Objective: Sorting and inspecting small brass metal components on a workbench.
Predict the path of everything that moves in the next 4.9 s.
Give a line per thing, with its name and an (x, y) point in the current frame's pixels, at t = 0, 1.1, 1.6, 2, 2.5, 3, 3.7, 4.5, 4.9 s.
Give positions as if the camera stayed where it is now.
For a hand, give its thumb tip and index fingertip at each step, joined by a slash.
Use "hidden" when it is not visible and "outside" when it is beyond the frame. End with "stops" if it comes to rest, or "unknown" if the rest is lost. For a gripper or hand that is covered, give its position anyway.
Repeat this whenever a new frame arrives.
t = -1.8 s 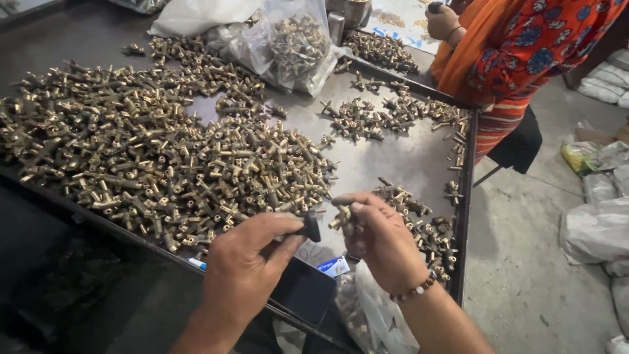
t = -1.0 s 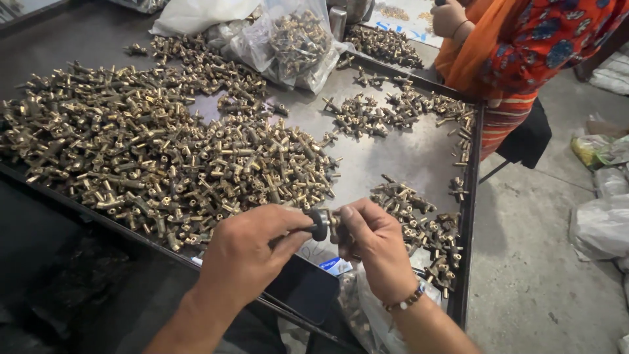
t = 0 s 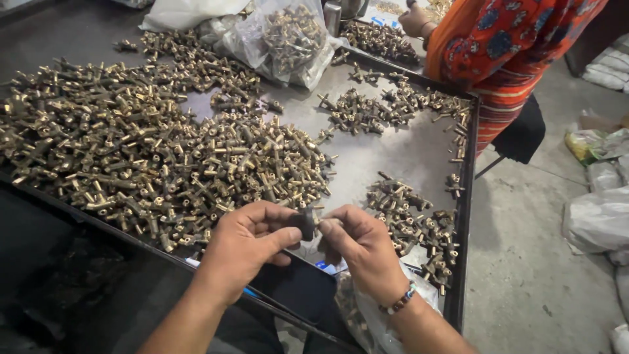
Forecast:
black knob-shaped hand tool: (306, 223) (280, 224) (304, 216) (314, 220) (306, 230) (302, 223) (277, 210) (291, 222) (288, 211)
small brass valve fitting: hidden hidden (340, 208) (335, 223) (324, 229) (323, 223) (333, 178) hidden hidden
small brass valve fitting: hidden hidden hidden hidden hidden hidden hidden (363, 189) (307, 210)
left hand: (294, 233)/(297, 219) (273, 233)/(266, 224) (293, 226)/(291, 214) (304, 232)/(303, 216) (295, 236)/(300, 224) (292, 232)/(289, 221) (272, 222)/(266, 214) (283, 231)/(277, 220) (278, 221)/(276, 209)
right hand: (327, 225)/(322, 231) (394, 186)/(397, 178) (355, 217)/(351, 209) (350, 230)/(343, 223) (336, 240)/(333, 229) (334, 218)/(330, 221) (346, 187)/(340, 175) (362, 199)/(360, 189) (317, 219)/(314, 210)

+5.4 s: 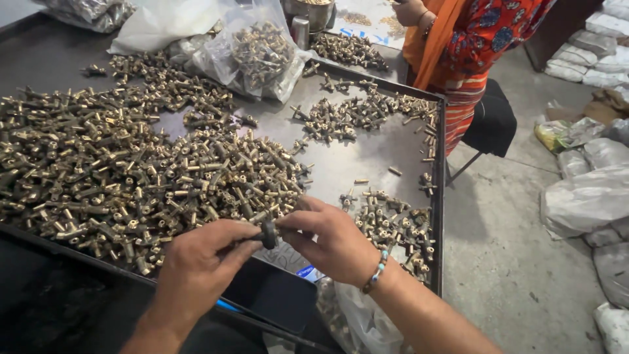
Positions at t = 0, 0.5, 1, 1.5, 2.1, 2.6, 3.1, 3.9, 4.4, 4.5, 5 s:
black knob-shaped hand tool: (267, 233) (264, 239) (254, 254) (253, 252) (215, 235) (221, 226) (224, 231) (228, 234) (224, 225) (228, 229) (239, 222)
small brass valve fitting: (280, 231) (278, 238) (269, 253) (266, 251) (232, 231) (236, 225) (240, 229) (242, 233) (238, 224) (240, 224) (248, 216)
left hand: (256, 246)/(255, 231) (250, 250)/(249, 240) (240, 271)/(235, 255) (240, 266)/(235, 251) (202, 248)/(192, 240) (209, 244)/(201, 228) (212, 235)/(209, 231) (215, 236)/(213, 233) (205, 221)/(211, 228) (217, 233)/(214, 228) (228, 234)/(224, 220)
right hand: (284, 240)/(278, 228) (283, 239)/(281, 242) (277, 256)/(271, 247) (273, 245)/(267, 242) (238, 230)/(229, 225) (241, 225)/(233, 219) (246, 223)/(238, 216) (247, 228)/(240, 220) (248, 223)/(241, 215) (247, 221)/(241, 215) (256, 214)/(251, 213)

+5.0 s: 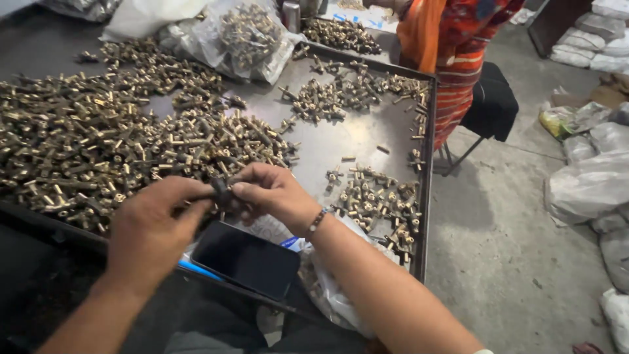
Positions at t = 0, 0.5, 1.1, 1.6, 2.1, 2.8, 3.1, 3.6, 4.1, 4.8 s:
black knob-shaped hand tool: (220, 192) (206, 191) (228, 205) (243, 197) (248, 190) (244, 196) (246, 197) (249, 208) (256, 205) (221, 204)
small brass valve fitting: (231, 188) (273, 141) hidden hidden hidden hidden hidden hidden hidden hidden
small brass valve fitting: hidden hidden hidden (286, 162) (276, 182) (269, 195) (269, 194) (266, 206) (272, 203) hidden
left hand: (209, 203)/(205, 190) (203, 202)/(195, 195) (220, 214)/(214, 204) (233, 208)/(232, 197) (239, 201)/(235, 189) (234, 199)/(236, 191) (233, 202)/(236, 195) (236, 207)/(237, 209) (245, 216)/(245, 203) (215, 214)/(208, 205)
right hand: (239, 185)/(234, 185) (274, 140)/(267, 136) (336, 181)/(326, 169) (282, 175)/(285, 169) (283, 184)/(279, 177) (276, 201)/(274, 188) (274, 205)/(270, 192) (272, 214)/(270, 202) (278, 200)/(272, 200) (371, 181)/(368, 170)

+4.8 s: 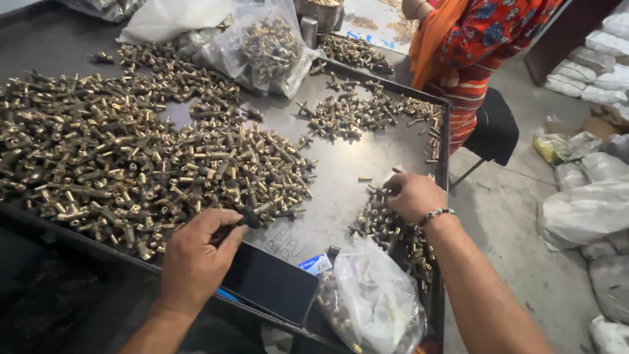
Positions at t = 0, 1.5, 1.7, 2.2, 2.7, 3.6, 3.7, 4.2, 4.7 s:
black knob-shaped hand tool: (249, 217) (282, 226) (295, 229) (256, 224) (255, 225) (293, 215) (292, 212) (303, 219) (294, 215)
small brass valve fitting: hidden (300, 222) (308, 229) (298, 191) hidden hidden hidden hidden hidden
left hand: (242, 228)/(235, 218) (271, 230)/(272, 224) (283, 243)/(288, 230) (250, 234)/(241, 224) (249, 234)/(242, 224) (286, 225)/(282, 211) (282, 224)/(280, 210) (290, 224)/(288, 209) (285, 224)/(284, 214)
right hand: (392, 200)/(388, 188) (300, 230)/(295, 226) (314, 217)/(309, 237) (306, 196)/(300, 210) (376, 206)/(385, 201) (325, 205)/(318, 212) (325, 206)/(318, 212) (318, 211)/(310, 213) (311, 216)/(310, 218)

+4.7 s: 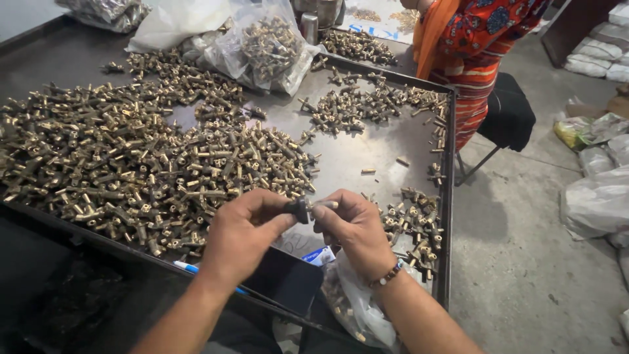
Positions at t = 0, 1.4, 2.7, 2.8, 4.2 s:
black knob-shaped hand tool: (300, 209) (287, 235) (307, 218) (309, 220) (278, 220)
left hand: (292, 219)/(290, 209) (282, 244)/(277, 232) (297, 230)/(297, 216) (299, 231)/(299, 218) (269, 229)/(265, 217)
right hand: (317, 210)/(317, 212) (356, 204)/(370, 185) (328, 227)/(354, 164) (327, 228)/(351, 164) (380, 205)/(382, 185)

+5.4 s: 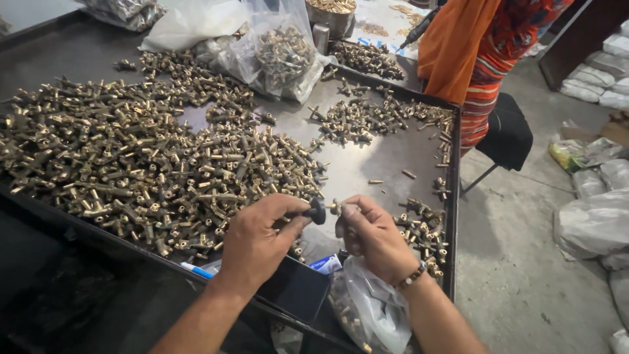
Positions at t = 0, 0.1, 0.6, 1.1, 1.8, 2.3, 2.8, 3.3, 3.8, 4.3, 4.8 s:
black knob-shaped hand tool: (316, 210) (319, 211) (310, 222) (294, 202) (301, 222) (316, 213) (315, 225) (328, 222) (310, 216) stops
small brass valve fitting: (336, 209) (334, 217) (330, 222) (348, 196) hidden hidden hidden hidden hidden hidden hidden
small brass valve fitting: hidden hidden hidden hidden (374, 227) (334, 216) (328, 222) (340, 223) hidden hidden hidden
small brass valve fitting: hidden hidden hidden hidden hidden hidden hidden hidden hidden (390, 188) (323, 217)
left hand: (306, 220)/(305, 207) (308, 220)/(306, 206) (301, 225)/(304, 220) (285, 213)/(279, 201) (291, 232)/(288, 218) (306, 222)/(303, 209) (304, 226)/(306, 222) (317, 233)/(318, 222) (299, 227)/(298, 212) (298, 226)/(294, 213) (295, 227)/(293, 212)
right hand: (349, 207)/(342, 212) (343, 213)/(334, 219) (327, 231)/(322, 223) (362, 195)/(354, 209) (374, 238)/(370, 223) (335, 227)/(332, 215) (336, 230)/(329, 215) (348, 222)/(339, 219) (420, 214)/(419, 199) (377, 200)/(381, 196) (335, 218)/(329, 213)

